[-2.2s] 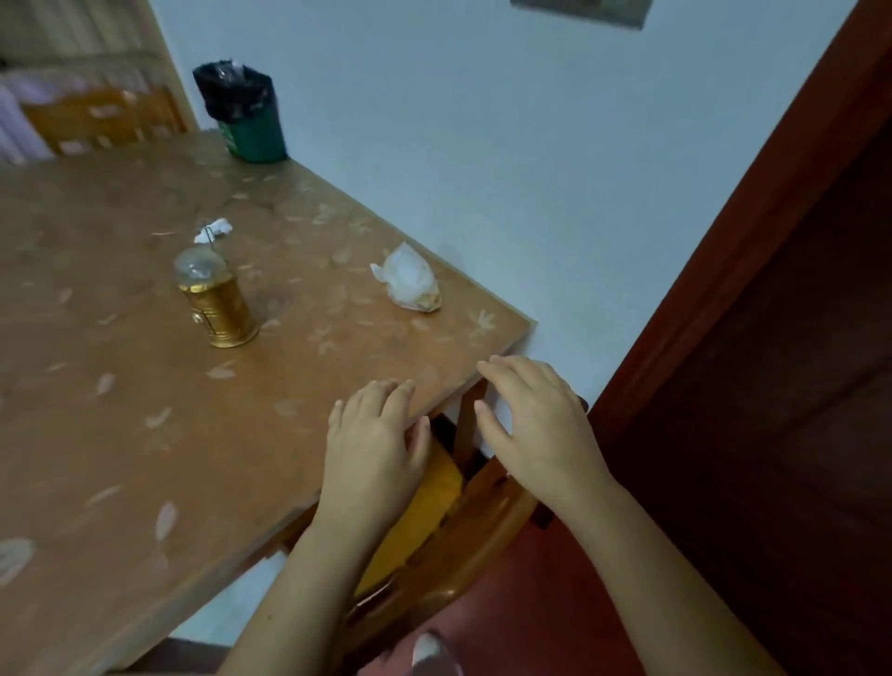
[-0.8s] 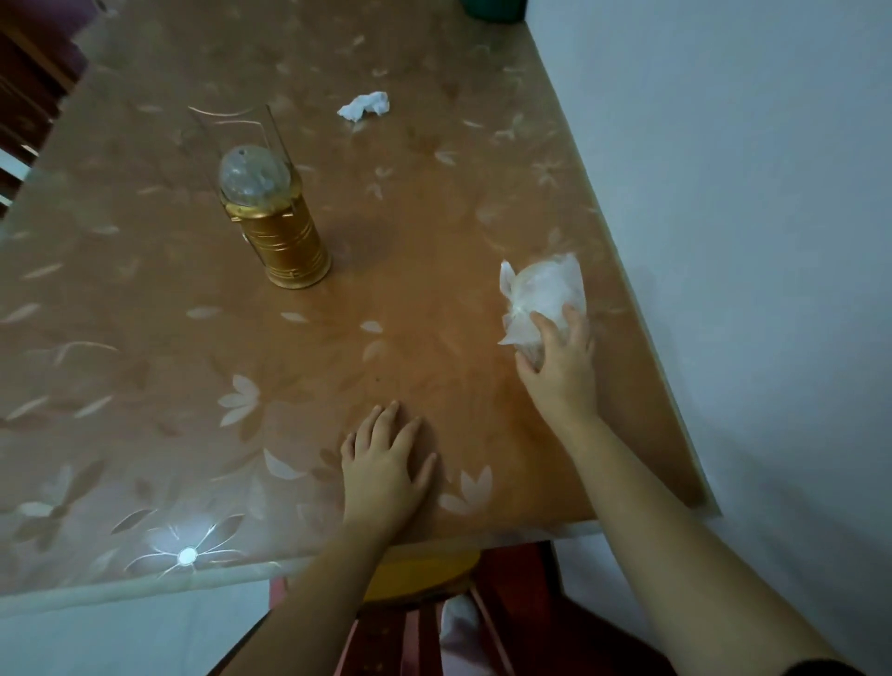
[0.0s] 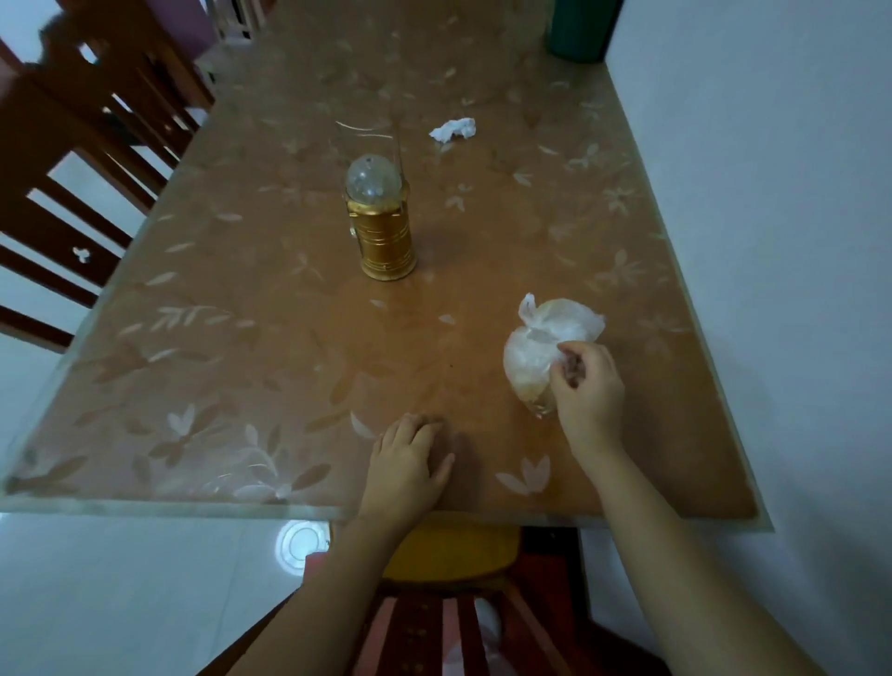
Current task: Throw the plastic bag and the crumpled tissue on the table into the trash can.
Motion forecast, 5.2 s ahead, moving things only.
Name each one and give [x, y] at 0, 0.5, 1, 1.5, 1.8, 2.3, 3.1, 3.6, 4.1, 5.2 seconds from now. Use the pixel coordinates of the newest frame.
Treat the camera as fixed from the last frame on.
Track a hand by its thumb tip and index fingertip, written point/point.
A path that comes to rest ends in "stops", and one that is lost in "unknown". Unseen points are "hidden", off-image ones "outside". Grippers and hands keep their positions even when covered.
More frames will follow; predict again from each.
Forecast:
knotted white plastic bag: [545, 350] [302, 435] outside outside [26, 239] [130, 196] [363, 168] [413, 181] [420, 174] [274, 149]
crumpled white tissue: [453, 130] [453, 130] [453, 130] [453, 130] [453, 130] [453, 130] [453, 130] [453, 130] [462, 132] [212, 113]
left hand: [450, 451]/[439, 419] [117, 554]/[130, 501] outside outside outside [82, 171]/[104, 141] [343, 147]/[353, 131] [419, 146]/[427, 128] [443, 140]/[450, 140] [208, 128]/[194, 113]
right hand: [558, 360]/[559, 345] [280, 457]/[271, 456] outside outside outside [75, 173]/[74, 167] [349, 155]/[346, 149] [408, 169]/[406, 162] [415, 166]/[412, 155] [245, 137]/[241, 126]

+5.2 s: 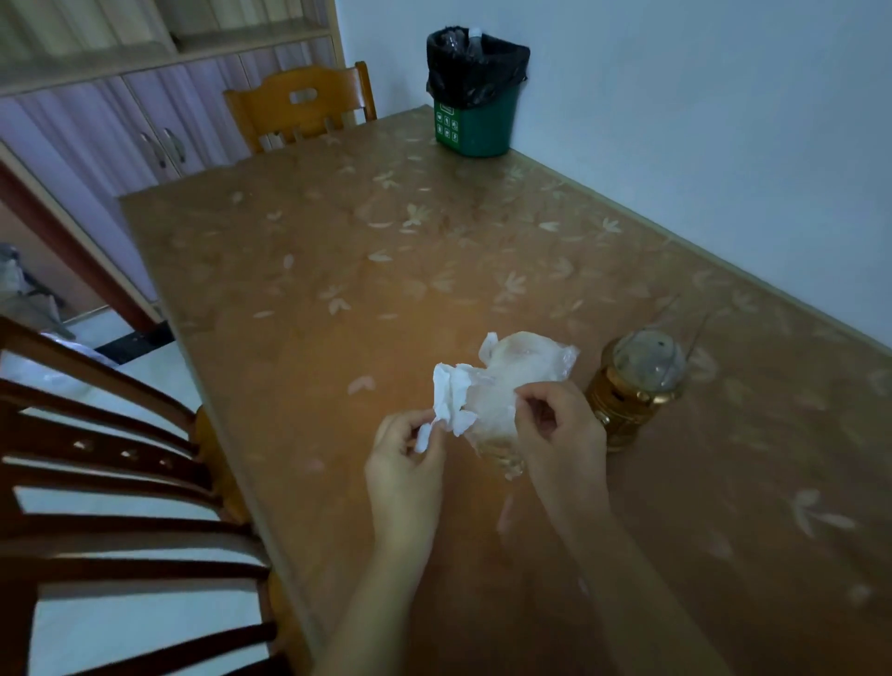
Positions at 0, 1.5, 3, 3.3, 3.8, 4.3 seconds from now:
knotted white plastic bag: [513, 390] hidden outside outside outside outside
crumpled white tissue: [450, 399] hidden outside outside outside outside

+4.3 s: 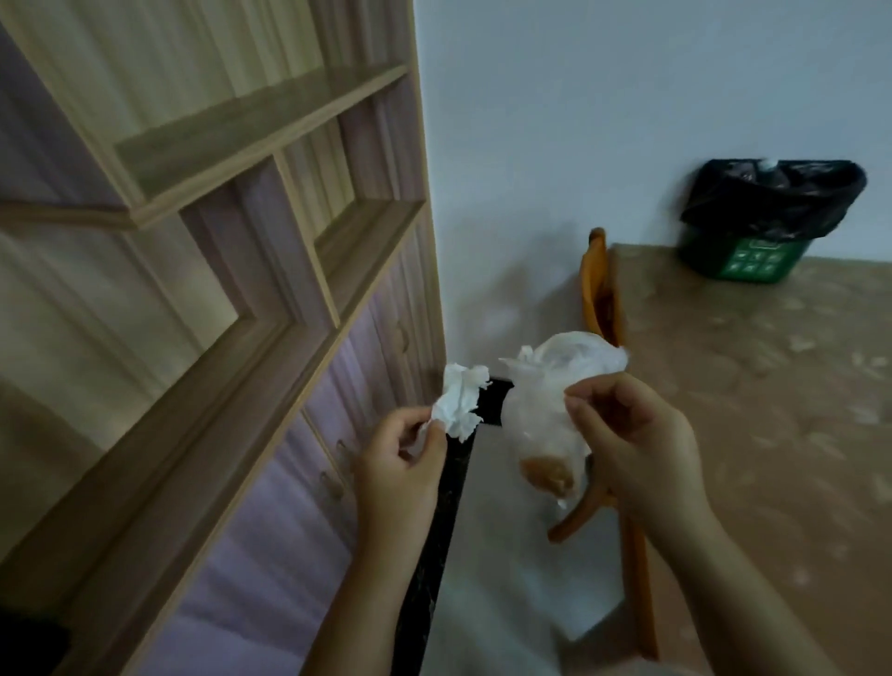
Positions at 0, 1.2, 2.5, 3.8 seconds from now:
knotted white plastic bag: [555, 411] [612, 144] [809, 100] [805, 140]
crumpled white tissue: [459, 400] [576, 140] [740, 100] [771, 164]
left hand: [440, 422]/[448, 418] [569, 153]/[569, 147] [728, 117]/[729, 107] [748, 164]/[754, 169]
right hand: [568, 402]/[566, 402] [631, 159]/[626, 149] [838, 103]/[838, 100] [768, 186]/[784, 182]

